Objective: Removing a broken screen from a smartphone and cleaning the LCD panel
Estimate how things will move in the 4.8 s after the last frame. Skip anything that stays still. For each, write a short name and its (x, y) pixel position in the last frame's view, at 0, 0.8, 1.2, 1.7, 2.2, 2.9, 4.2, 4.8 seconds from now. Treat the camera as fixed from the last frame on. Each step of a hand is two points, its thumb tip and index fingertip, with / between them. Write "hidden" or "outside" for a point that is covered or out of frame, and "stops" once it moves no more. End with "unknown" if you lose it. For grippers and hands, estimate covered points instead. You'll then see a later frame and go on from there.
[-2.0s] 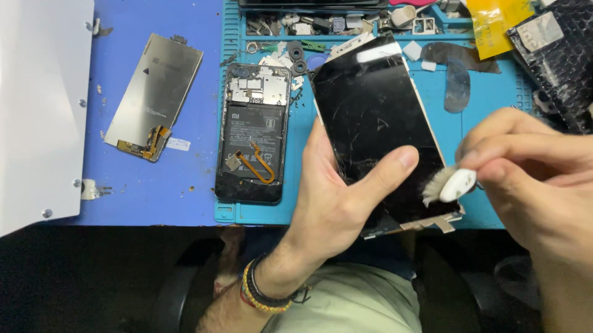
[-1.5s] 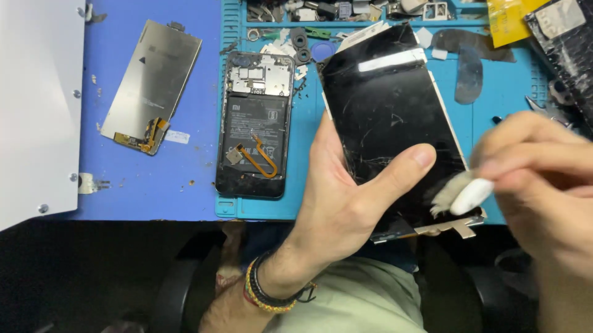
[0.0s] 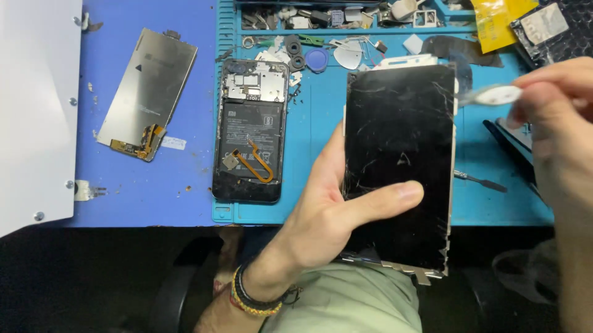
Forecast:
cracked black phone screen: (398, 166) (405, 165) (402, 194) (394, 218) (392, 228) (391, 219) (395, 215) (382, 216)
small white brush: (496, 95) (468, 150) (468, 153) (467, 158) (474, 128) (488, 123) (434, 135) (448, 136)
left hand: (417, 190)/(403, 110) (424, 187)/(403, 113) (425, 153)/(424, 150) (420, 140)/(418, 163) (426, 154)/(428, 176) (415, 150)/(435, 135) (411, 151)/(431, 137) (400, 151)/(421, 137)
right hand: (534, 116)/(517, 119) (472, 142)/(464, 131) (443, 170)/(444, 179) (491, 122)/(482, 126) (509, 101)/(493, 106) (526, 106)/(507, 99) (452, 145)/(464, 141) (460, 144)/(470, 135)

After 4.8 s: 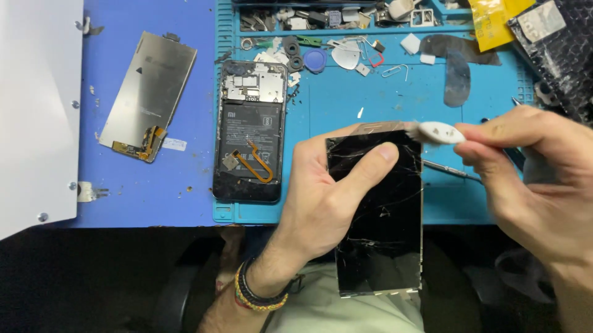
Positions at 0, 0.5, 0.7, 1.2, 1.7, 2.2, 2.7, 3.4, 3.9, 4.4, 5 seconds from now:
cracked black phone screen: (377, 213) (386, 217) (392, 222) (374, 236) (260, 245) (227, 270) (218, 265) (217, 308) (214, 330) (253, 326) (273, 326)
small white brush: (441, 133) (455, 135) (450, 134) (435, 138) (508, 102) (539, 100) stops
thin metal pry tool: (442, 168) (442, 168) (442, 168) (442, 168) (442, 168) (519, 130) hidden hidden hidden hidden hidden
beige cleaning rag: hidden hidden hidden hidden outside outside outside outside (319, 139) (465, 237) outside
left hand: (394, 149)/(415, 134) (411, 155)/(429, 141) (412, 161)/(432, 143) (388, 178)/(412, 159) (228, 191)/(252, 163) (203, 215)/(221, 192) (202, 219)/(221, 196) (192, 252)/(220, 224) (191, 274)/(220, 249) (239, 268)/(266, 244) (264, 267)/(291, 246)
right hand: (455, 141)/(465, 132) (472, 140)/(487, 134) (469, 140)/(482, 136) (453, 139)/(463, 135) (486, 155)/(489, 148) (533, 143)/(538, 144) outside outside (354, 155)/(329, 123) (581, 244)/(534, 231) (570, 262)/(584, 295)

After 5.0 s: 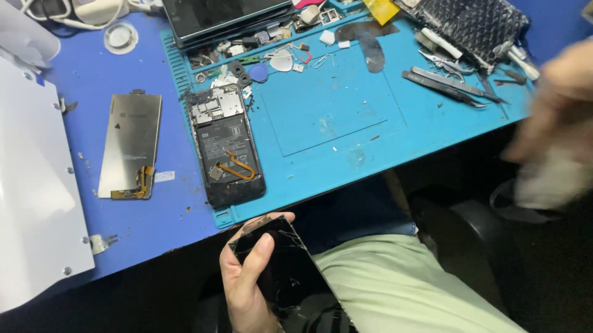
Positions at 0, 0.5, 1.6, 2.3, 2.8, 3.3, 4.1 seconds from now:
cracked black phone screen: (292, 282) (284, 278) (296, 246) (298, 261) (295, 267) (302, 263) (299, 243)
beige cleaning rag: (551, 180) hidden hidden (402, 92) (413, 97) (416, 99) (417, 110)
left hand: (268, 235)/(286, 215) (260, 238)/(273, 216) (285, 210)/(303, 197) (284, 220)/(295, 206) (276, 225)/(288, 210) (287, 218)/(303, 206) (290, 210)/(307, 196)
right hand: (509, 151)/(531, 173) (572, 150)/(572, 149) (509, 128)/(497, 142) (384, 111)/(411, 109) (413, 104)/(419, 98) (422, 103)/(402, 114) (398, 128)/(406, 120)

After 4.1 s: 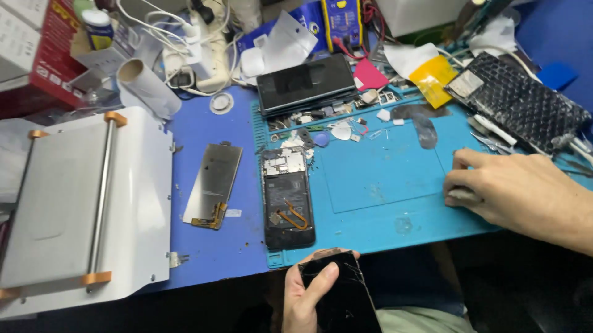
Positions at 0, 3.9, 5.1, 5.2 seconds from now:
cracked black phone screen: (341, 298) (375, 299) (327, 323) (328, 322)
beige cleaning rag: (465, 194) (577, 267) (487, 228) (391, 201)
left hand: (337, 265)/(353, 254) (372, 263)/(389, 254) (312, 289)/(331, 281) (313, 289)/(331, 281)
right hand: (448, 202)/(457, 195) (567, 257)/(552, 237) (434, 210)/(391, 208) (414, 209)/(373, 208)

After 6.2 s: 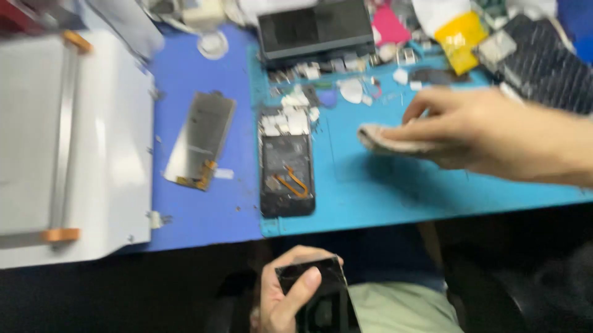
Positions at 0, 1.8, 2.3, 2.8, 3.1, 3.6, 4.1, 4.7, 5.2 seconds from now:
cracked black phone screen: (322, 301) (359, 240) (372, 189) (403, 150) (381, 170) (425, 198) (439, 186) (424, 181) (407, 172)
beige cleaning rag: (394, 142) hidden hidden hidden (522, 81) stops
left hand: (316, 269)/(334, 259) (337, 200)/(348, 184) (335, 143)/(336, 120) (345, 161)/(329, 112) (278, 174)/(322, 123) (386, 279)/(374, 151) (407, 229)/(383, 158) (410, 221)/(382, 156) (395, 218)/(362, 154)
right hand: (449, 163)/(383, 139) (571, 248)/(564, 254) (499, 176)/(478, 153) (440, 117)/(426, 115) (416, 116)/(401, 123) (508, 219)/(473, 225) (490, 221)/(473, 226) (492, 228)/(460, 223) (495, 262)/(493, 207)

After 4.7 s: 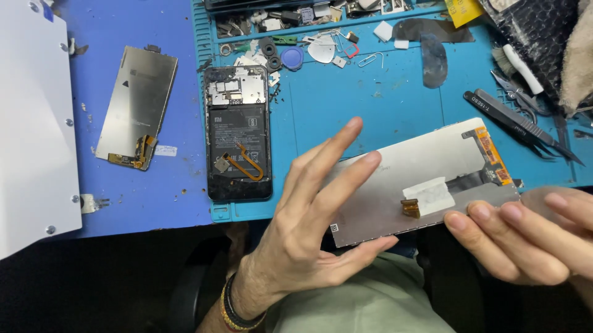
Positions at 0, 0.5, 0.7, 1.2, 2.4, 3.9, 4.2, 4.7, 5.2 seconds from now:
cracked black phone screen: (422, 183) (402, 180) (414, 188) (403, 196) (443, 239) (394, 167) (398, 161) (408, 162) (395, 162)
left hand: (399, 237)/(372, 161) (382, 229)/(346, 156) (390, 237)/(350, 178) (390, 252)/(370, 164) (381, 325)/(353, 167) (357, 203)/(326, 142) (408, 197)/(394, 122) (407, 183)/(390, 142) (397, 193)/(378, 111)
right hand: (494, 237)/(458, 228) (491, 273)/(500, 216) (510, 101)/(487, 78) (441, 133)/(439, 135) (532, 195)/(531, 176) (452, 145)/(443, 144) (430, 140)/(415, 132) (412, 172)/(380, 121) (381, 161)/(349, 110)

